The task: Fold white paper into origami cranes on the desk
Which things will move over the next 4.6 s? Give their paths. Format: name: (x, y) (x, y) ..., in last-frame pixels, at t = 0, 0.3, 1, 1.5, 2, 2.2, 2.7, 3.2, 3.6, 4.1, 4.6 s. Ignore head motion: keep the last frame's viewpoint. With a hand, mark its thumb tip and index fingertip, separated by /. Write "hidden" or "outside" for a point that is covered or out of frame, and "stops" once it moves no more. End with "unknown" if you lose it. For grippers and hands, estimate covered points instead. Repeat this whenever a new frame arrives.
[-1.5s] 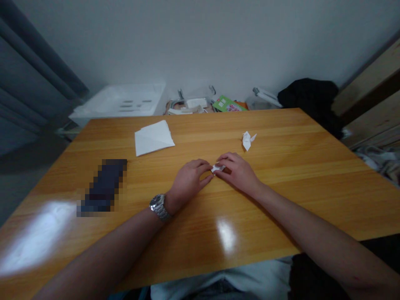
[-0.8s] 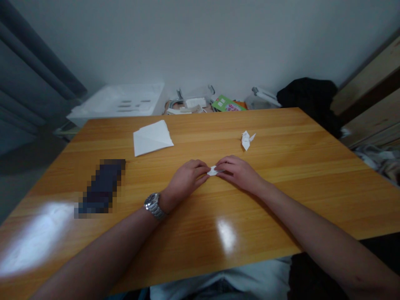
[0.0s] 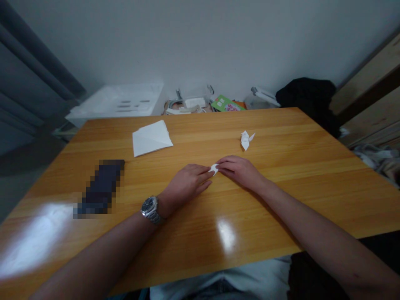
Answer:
left hand: (211, 182)/(216, 174) (210, 182)/(215, 175) (210, 184)/(215, 175) (210, 183)/(217, 175) (210, 184)/(216, 174) (210, 185)/(214, 175) (210, 185)/(215, 174) (210, 184)/(215, 175) (209, 180)/(211, 174) (208, 175)/(208, 171) (208, 175)/(208, 171)
right hand: (220, 170)/(215, 171) (220, 173)/(213, 170) (221, 182)/(213, 166) (220, 182)/(212, 165) (218, 183)/(211, 165) (220, 180)/(212, 161) (221, 177)/(214, 159) unknown

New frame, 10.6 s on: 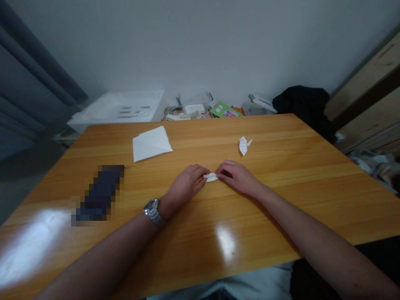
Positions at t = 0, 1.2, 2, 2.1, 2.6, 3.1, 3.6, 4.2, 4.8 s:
left hand: (207, 178)/(209, 176) (210, 180)/(211, 179) (208, 178)/(208, 178) (208, 179)/(209, 179) (211, 188)/(214, 179) stops
right hand: (218, 175)/(218, 177) (214, 178)/(214, 179) (214, 176)/(214, 178) (214, 176)/(215, 179) (218, 178)/(217, 180) (220, 179)/(213, 174) (218, 180)/(211, 170) stops

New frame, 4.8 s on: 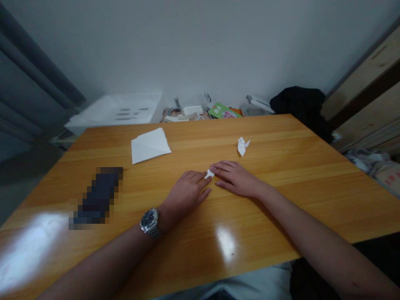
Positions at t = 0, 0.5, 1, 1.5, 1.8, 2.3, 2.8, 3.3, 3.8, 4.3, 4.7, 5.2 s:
left hand: (210, 190)/(212, 178) (212, 193)/(213, 179) (214, 192)/(215, 178) (209, 181)/(210, 177) (206, 179)/(205, 169) (206, 180)/(206, 170) (207, 179)/(208, 174) (206, 180)/(206, 177) (206, 180)/(206, 178) (206, 179)/(204, 178) (207, 180)/(206, 180) (209, 183)/(209, 181)
right hand: (217, 184)/(210, 171) (217, 182)/(210, 167) (218, 172)/(213, 162) (214, 178)/(211, 171) (212, 180)/(210, 172) (212, 180)/(207, 172) (211, 181)/(210, 174) (212, 181)/(211, 175) (212, 179)/(211, 178) (212, 179)/(210, 178) (212, 179)/(211, 180) (214, 179)/(212, 182)

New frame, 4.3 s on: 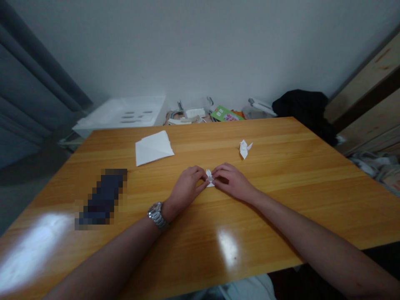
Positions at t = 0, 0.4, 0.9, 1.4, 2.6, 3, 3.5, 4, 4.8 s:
left hand: (209, 182)/(207, 181) (210, 182)/(208, 183) (211, 186)/(211, 184) (209, 187)/(211, 186) (209, 192)/(214, 181) (211, 194)/(212, 180) (211, 194)/(213, 180) (216, 197)/(215, 184) (209, 188)/(210, 183)
right hand: (214, 181)/(212, 181) (214, 182)/(213, 183) (216, 182)/(215, 185) (216, 186)/(213, 186) (219, 191)/(210, 181) (219, 199)/(211, 179) (221, 195)/(213, 181) (220, 192)/(212, 179) (220, 184)/(214, 181)

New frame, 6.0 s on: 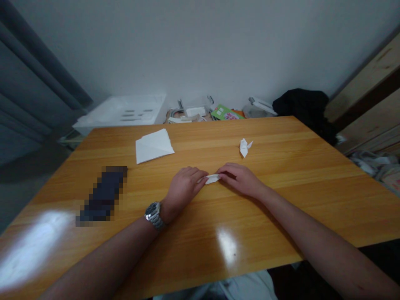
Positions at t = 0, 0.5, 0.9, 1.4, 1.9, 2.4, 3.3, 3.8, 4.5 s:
right hand: (219, 176)/(217, 177) (216, 183)/(210, 180) (215, 183)/(212, 180) (212, 183)/(212, 177) (212, 183)/(212, 173) (212, 183)/(212, 170) (213, 182)/(212, 172) (214, 179)/(214, 177) (214, 180)/(214, 180)

